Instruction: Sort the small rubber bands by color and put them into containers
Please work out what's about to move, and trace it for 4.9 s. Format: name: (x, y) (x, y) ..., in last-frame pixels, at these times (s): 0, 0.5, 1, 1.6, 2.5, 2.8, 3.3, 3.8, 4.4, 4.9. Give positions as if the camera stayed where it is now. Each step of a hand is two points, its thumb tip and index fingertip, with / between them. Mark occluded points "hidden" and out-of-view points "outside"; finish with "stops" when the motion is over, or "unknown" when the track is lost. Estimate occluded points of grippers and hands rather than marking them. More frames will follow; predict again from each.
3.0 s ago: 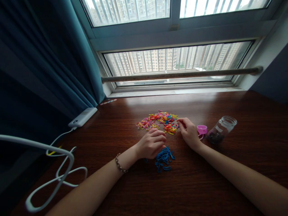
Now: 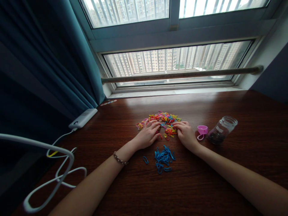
blue rubber band: hidden hidden hidden (177, 124) (175, 124) (163, 146) hidden hidden hidden hidden
left hand: (160, 135)/(163, 127) (154, 128)/(155, 129) (164, 150)/(171, 149) (162, 134)/(165, 127) (155, 128)/(156, 127) (154, 126)/(155, 123) (161, 136)/(163, 135) (162, 146)/(166, 143) (164, 143)/(170, 139) (165, 139)/(168, 134)
right hand: (178, 128)/(171, 128) (180, 127)/(172, 125) (179, 127)/(172, 125) (177, 124)/(177, 122) (177, 125)/(174, 126) (168, 148)/(164, 148) (177, 127)/(171, 125) (183, 125)/(180, 121) (184, 123)/(177, 119) (184, 123)/(178, 119)

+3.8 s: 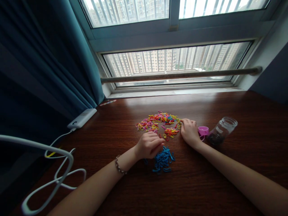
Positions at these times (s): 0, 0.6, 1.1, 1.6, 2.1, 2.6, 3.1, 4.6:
blue rubber band: hidden hidden (177, 115) (179, 115) (179, 117) (164, 160) hidden hidden
left hand: (162, 146)/(165, 144) (164, 144)/(170, 140) (164, 139)/(167, 135) (160, 137)/(165, 133) (159, 136)/(161, 134) (154, 133)/(158, 130) (159, 137)/(160, 137) (160, 127)/(163, 126)
right hand: (183, 125)/(179, 121) (184, 124)/(177, 119) (184, 123)/(177, 119) (181, 121)/(176, 117) (183, 121)/(177, 118) (178, 160)/(165, 162) (174, 134)/(167, 135) (176, 121)/(170, 121)

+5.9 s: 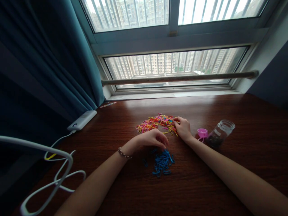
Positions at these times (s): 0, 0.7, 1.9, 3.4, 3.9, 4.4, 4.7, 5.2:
blue rubber band: hidden hidden hidden (168, 139) (166, 141) (166, 146) stops
blue rubber band: hidden hidden hidden hidden (171, 121) (169, 122) (154, 149) (154, 151)
left hand: (167, 150)/(169, 147) (156, 124)/(158, 123) (158, 127)/(162, 123) (165, 141)/(170, 141) (164, 136)/(168, 137) (166, 132)/(169, 128) (165, 131)/(167, 124) (166, 131)/(166, 124)
right hand: (174, 121)/(173, 121) (174, 119)/(173, 117) (173, 119)/(171, 119) (176, 122)/(173, 121) (175, 119)/(172, 118) (171, 121)/(169, 121) (160, 149)/(158, 151) (176, 121)/(171, 120)

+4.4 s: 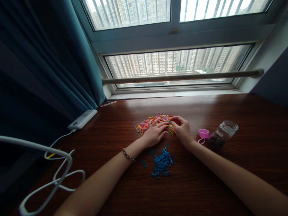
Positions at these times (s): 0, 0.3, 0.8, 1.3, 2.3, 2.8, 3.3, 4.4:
blue rubber band: (169, 122) (154, 150) stops
blue rubber band: hidden hidden hidden (155, 122) (166, 142) stops
left hand: (166, 133)/(170, 128) (166, 132)/(167, 124) (166, 131)/(166, 124) (156, 122)/(156, 122) (166, 134)/(165, 140) (163, 129)/(165, 126) (163, 130)/(164, 131) (146, 118)/(146, 117)
right hand: (171, 122)/(170, 121) (160, 150)/(158, 152) (176, 121)/(172, 120) (177, 123)/(171, 122) (176, 118)/(174, 118) (172, 124)/(167, 123) (170, 128)/(168, 127) (162, 131)/(160, 132)

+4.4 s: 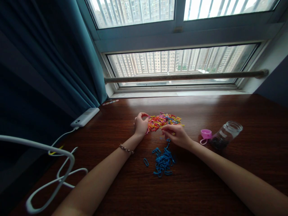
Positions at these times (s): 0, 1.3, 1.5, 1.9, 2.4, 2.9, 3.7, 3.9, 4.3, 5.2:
blue rubber band: hidden hidden hidden hidden hidden hidden (155, 120) (160, 122) (164, 143) (164, 143)
left hand: (147, 117)/(147, 116) (157, 122)/(159, 122) (156, 120)/(156, 119) (151, 121)/(154, 118) (152, 120)/(154, 121) (154, 124)/(160, 122) (156, 120)/(157, 119) (159, 125)/(163, 123) (166, 136)/(170, 133) (166, 127)/(168, 118)
right hand: (164, 131)/(162, 131) (173, 124)/(168, 124) (171, 124)/(170, 126) (175, 123)/(172, 122) (172, 124)/(167, 124) (172, 125)/(168, 126) (174, 123)/(171, 120) (175, 121)/(172, 118) (175, 120)/(173, 118) (174, 122)/(170, 123)

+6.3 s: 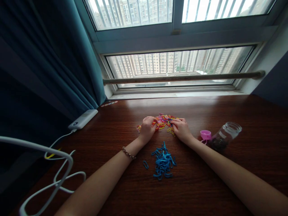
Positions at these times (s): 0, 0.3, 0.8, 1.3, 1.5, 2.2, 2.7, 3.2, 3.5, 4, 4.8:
left hand: (157, 123)/(158, 123) (158, 123)/(158, 122) (165, 134)/(168, 134) (167, 137)/(169, 138) (157, 122)/(159, 122) (162, 125)/(164, 120) (166, 128)/(166, 122) (165, 128)/(163, 121) (166, 130)/(167, 124) (165, 129)/(167, 124) (152, 117)/(151, 115)
right hand: (173, 125)/(169, 125) (173, 124)/(169, 125) (175, 123)/(170, 121) (175, 122)/(171, 121) (167, 131)/(162, 132) (174, 126)/(170, 127) (175, 126)/(171, 126) (175, 126)/(172, 126) (175, 126)/(171, 125) (175, 126)/(170, 127) (171, 125)/(168, 125)

